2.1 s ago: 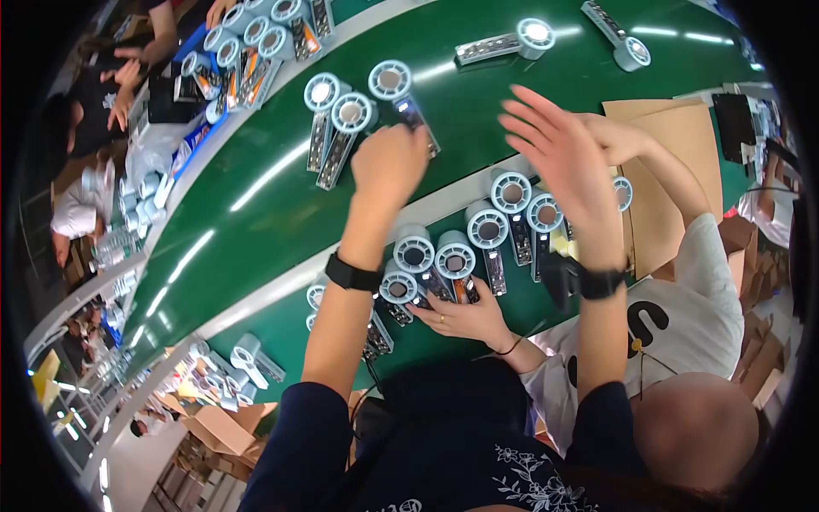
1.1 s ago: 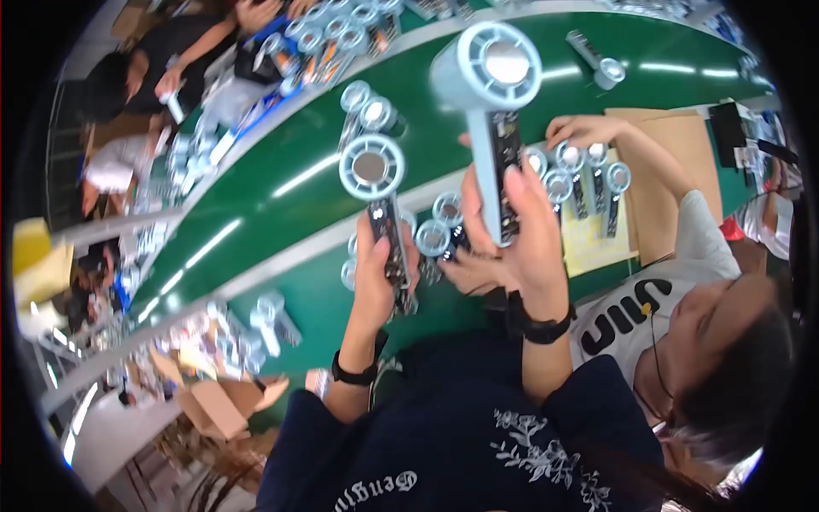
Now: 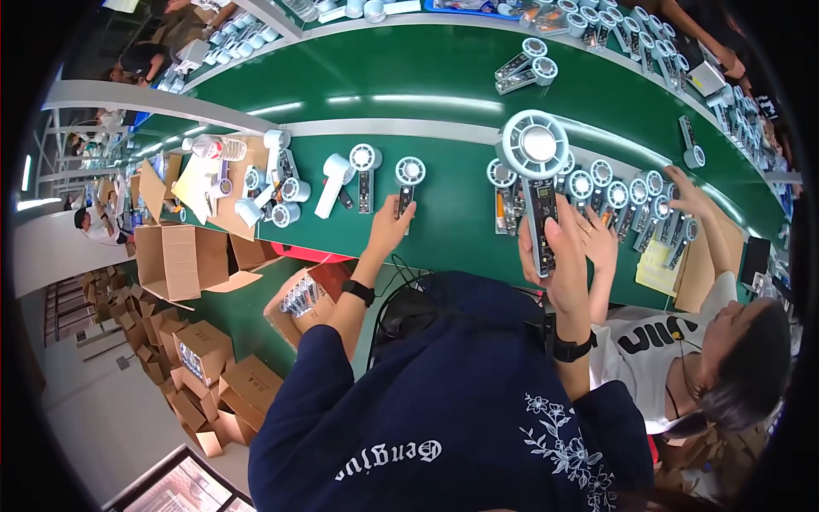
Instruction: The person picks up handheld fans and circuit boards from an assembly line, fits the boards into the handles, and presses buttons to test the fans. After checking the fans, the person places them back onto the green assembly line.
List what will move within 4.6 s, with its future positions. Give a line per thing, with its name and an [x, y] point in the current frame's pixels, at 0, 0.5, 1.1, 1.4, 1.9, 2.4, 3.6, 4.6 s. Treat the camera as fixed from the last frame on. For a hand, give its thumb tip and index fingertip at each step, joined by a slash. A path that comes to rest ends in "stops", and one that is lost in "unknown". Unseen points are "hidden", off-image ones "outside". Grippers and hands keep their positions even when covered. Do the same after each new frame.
light blue handheld fan: [537, 179] [463, 165] [539, 181] [582, 197] [610, 220] [593, 217] [595, 221] [593, 226]
light blue handheld fan: [365, 173] [364, 172] [379, 119] [494, 120] [539, 170] [526, 173] [534, 181] [536, 188]
left hand: [416, 206]/[409, 203] [369, 198]/[353, 185] [394, 154]/[397, 147] [478, 172]/[509, 144] [528, 228]/[539, 187] [523, 229]/[529, 180] [534, 236]/[542, 191] [538, 238]/[542, 208]
right hand: [548, 219]/[528, 198] [472, 209]/[463, 185] [545, 226]/[521, 195] [584, 248]/[560, 209] [598, 269]/[581, 219] [581, 267]/[570, 221] [579, 266]/[570, 224] [573, 270]/[567, 222]

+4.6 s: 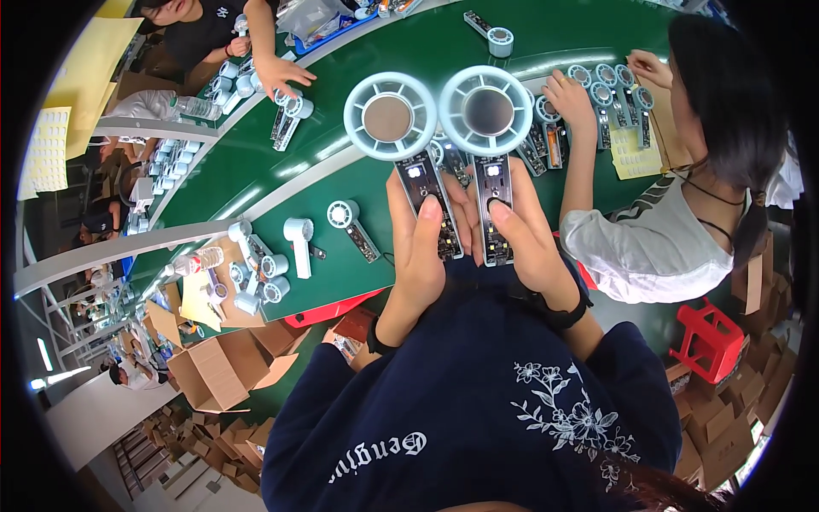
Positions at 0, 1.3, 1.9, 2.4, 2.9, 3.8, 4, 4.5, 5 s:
light blue handheld fan: [490, 151] [488, 168] [506, 162] [516, 144] [619, 129] [673, 143] [669, 129] [657, 122] [657, 122]
light blue handheld fan: [408, 154] [383, 170] [394, 175] [396, 155] [385, 163] [410, 166] stops
light blue handheld fan: [491, 35] [491, 35] [491, 35] [491, 35] [491, 35] [413, 8] outside outside [402, 178]
left hand: [434, 197]/[433, 167] [406, 196]/[404, 167] [408, 195]/[407, 162] [396, 174]/[406, 161] [381, 167]/[389, 176] [393, 82]/[359, 82] [386, 95]/[359, 93] [363, 158]/[363, 115] [411, 192]/[397, 167]
right hand: [495, 206]/[473, 164] [485, 203]/[487, 170] [501, 195]/[496, 152] [513, 173]/[498, 145] [603, 142]/[596, 147] [572, 153]/[572, 145] [570, 152]/[570, 146] [573, 127]/[569, 122] [440, 202]/[423, 207]

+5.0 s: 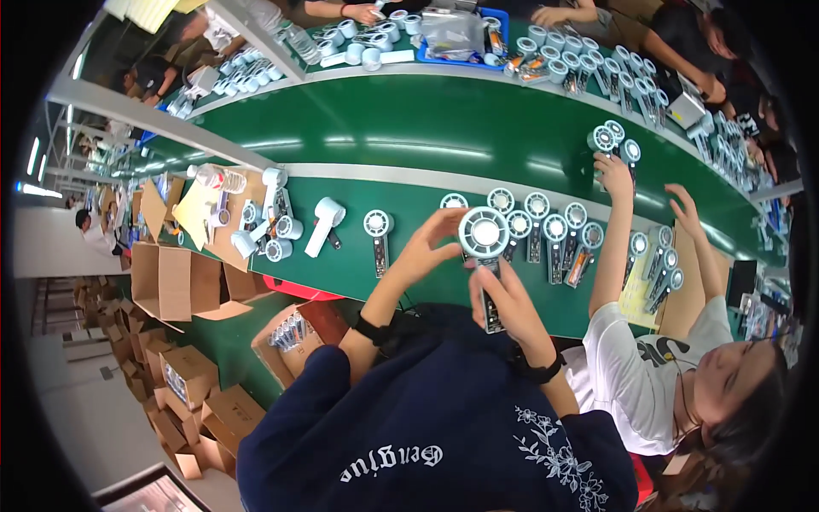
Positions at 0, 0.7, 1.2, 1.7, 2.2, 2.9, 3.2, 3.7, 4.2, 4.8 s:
light blue handheld fan: [379, 238] [402, 205] [463, 225] [470, 234] [458, 234] [435, 233] [463, 239] [469, 242] [462, 234] [459, 230]
light blue handheld fan: [486, 256] [498, 229] [569, 257] [594, 283] [591, 275] [569, 272] [557, 275] [557, 272] [544, 267] [542, 256]
left hand: [458, 248]/[456, 218] [408, 235]/[407, 226] [444, 248]/[465, 242] [454, 261]/[470, 255] [452, 264]/[467, 249] [439, 269]/[453, 241] [457, 275]/[467, 242] [466, 277]/[470, 240] [459, 270]/[467, 241] [456, 260]/[463, 235]
right hand: [482, 274]/[464, 267] [503, 271]/[487, 230] [541, 292]/[524, 239] [536, 307]/[530, 249] [534, 294]/[532, 243] [523, 294]/[521, 242] [514, 303]/[513, 246] [516, 296]/[520, 252] [516, 299]/[510, 248] [514, 294]/[508, 245]

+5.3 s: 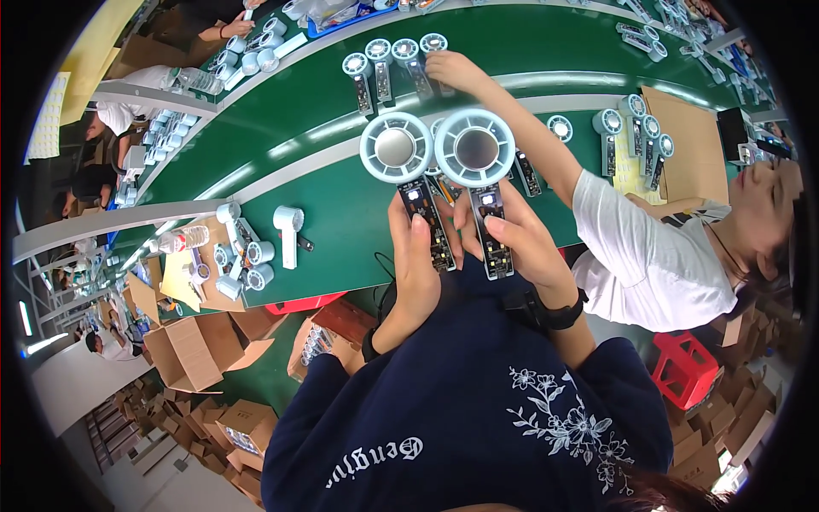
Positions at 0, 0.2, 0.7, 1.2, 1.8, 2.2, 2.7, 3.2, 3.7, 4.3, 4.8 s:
light blue handheld fan: [409, 182] [409, 185] [414, 194] [421, 191] [461, 182] [483, 165] [548, 133] [581, 138] stops
light blue handheld fan: [412, 171] [412, 171] [412, 171] [412, 171] [412, 171] [412, 171] [412, 171] [412, 171] [415, 171] [482, 151] [485, 151]
light blue handheld fan: [481, 182] [482, 183] [487, 187] [492, 185] [517, 181] [530, 166] [576, 142] [602, 137] stops
cluster of light blue handheld fans: [442, 177] [442, 177] [442, 177] [442, 177] [442, 177] [442, 177] [442, 177] [442, 177] [469, 139] [525, 158] [561, 141]
left hand: [414, 215]/[428, 192] [412, 215]/[421, 188] [417, 216]/[424, 194] [426, 216]/[427, 190] [458, 202]/[464, 188] [476, 182]/[484, 180] [541, 148]/[545, 158] [570, 160]/[563, 149] [416, 161]/[389, 151] [498, 146]/[457, 126] [290, 256]/[275, 256]
right hand: [489, 221]/[456, 179] [490, 216]/[456, 180] [486, 218]/[462, 186] [493, 215]/[466, 186] [506, 206]/[491, 180] [520, 188]/[503, 173] [565, 155]/[557, 158] [603, 117]/[602, 114] [473, 133]/[480, 111] [533, 118]/[539, 103] [334, 230]/[332, 238]

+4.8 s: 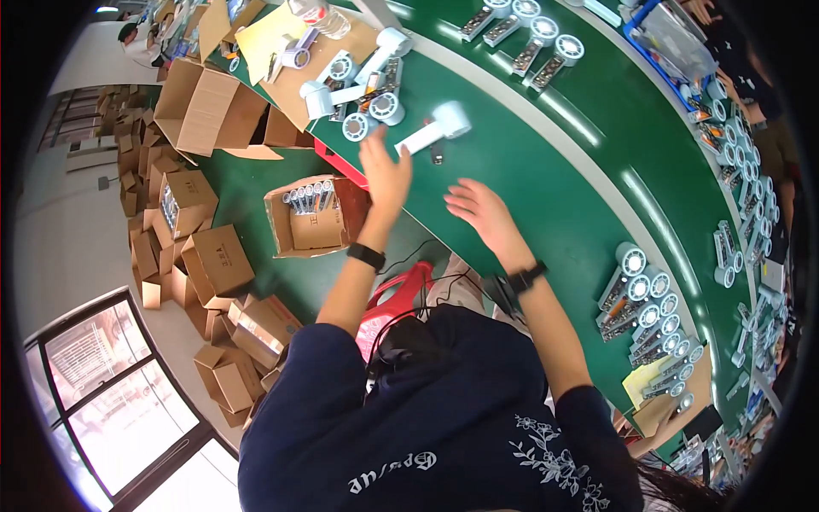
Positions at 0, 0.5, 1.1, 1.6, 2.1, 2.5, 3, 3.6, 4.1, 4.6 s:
light blue fan with loose circuit board: [436, 129] [437, 116] [543, 230] [602, 299] [672, 388] [674, 400] [669, 372] [680, 395] [679, 404] [676, 416]
light blue handheld fan: [388, 97] [385, 91] [466, 149] [462, 143] [614, 267] [660, 328] [647, 335] [650, 338] [655, 347] [655, 356]
left hand: [410, 146]/[397, 131] [387, 117]/[387, 89] [464, 177]/[466, 147] [446, 161]/[453, 143] [588, 278]/[598, 255] [630, 343]/[642, 306] [611, 365]/[633, 322] [622, 350]/[633, 317] [619, 370]/[642, 319] [620, 381]/[640, 325]
right hand: [477, 180]/[461, 177] [430, 100]/[453, 127] [548, 244]/[544, 237] [589, 306]/[581, 275] [633, 411]/[629, 348] [641, 401]/[641, 350] [640, 368]/[636, 339] [651, 392]/[655, 352] [651, 406]/[647, 363] [645, 419]/[643, 373]

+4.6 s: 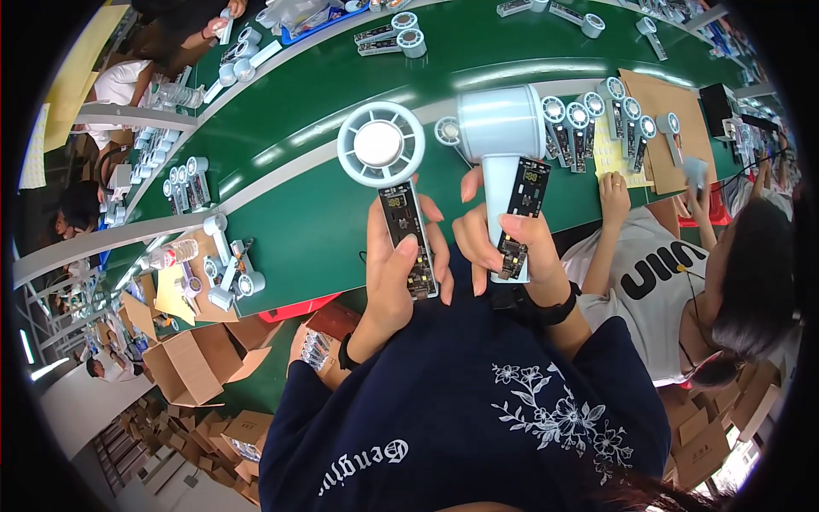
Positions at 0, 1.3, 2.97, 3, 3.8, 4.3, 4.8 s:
light blue fan with loose circuit board: [504, 164] [498, 177] [502, 175] [493, 179] [484, 173] [572, 169] [624, 159]
light blue handheld fan: [393, 183] [410, 191] [411, 184] [403, 193] [405, 175] [380, 168] [370, 160]
left hand: [409, 233]/[410, 175] [417, 244]/[427, 184] [421, 241]/[421, 183] [418, 241]/[413, 186] [406, 193]/[424, 167] [380, 181]/[396, 164] [374, 168]/[381, 165]
right hand: [509, 210]/[462, 189] [505, 236]/[459, 216] [506, 245]/[455, 220] [505, 244]/[453, 221] [495, 200]/[446, 212] [582, 190]/[534, 190] [637, 179]/[590, 175]

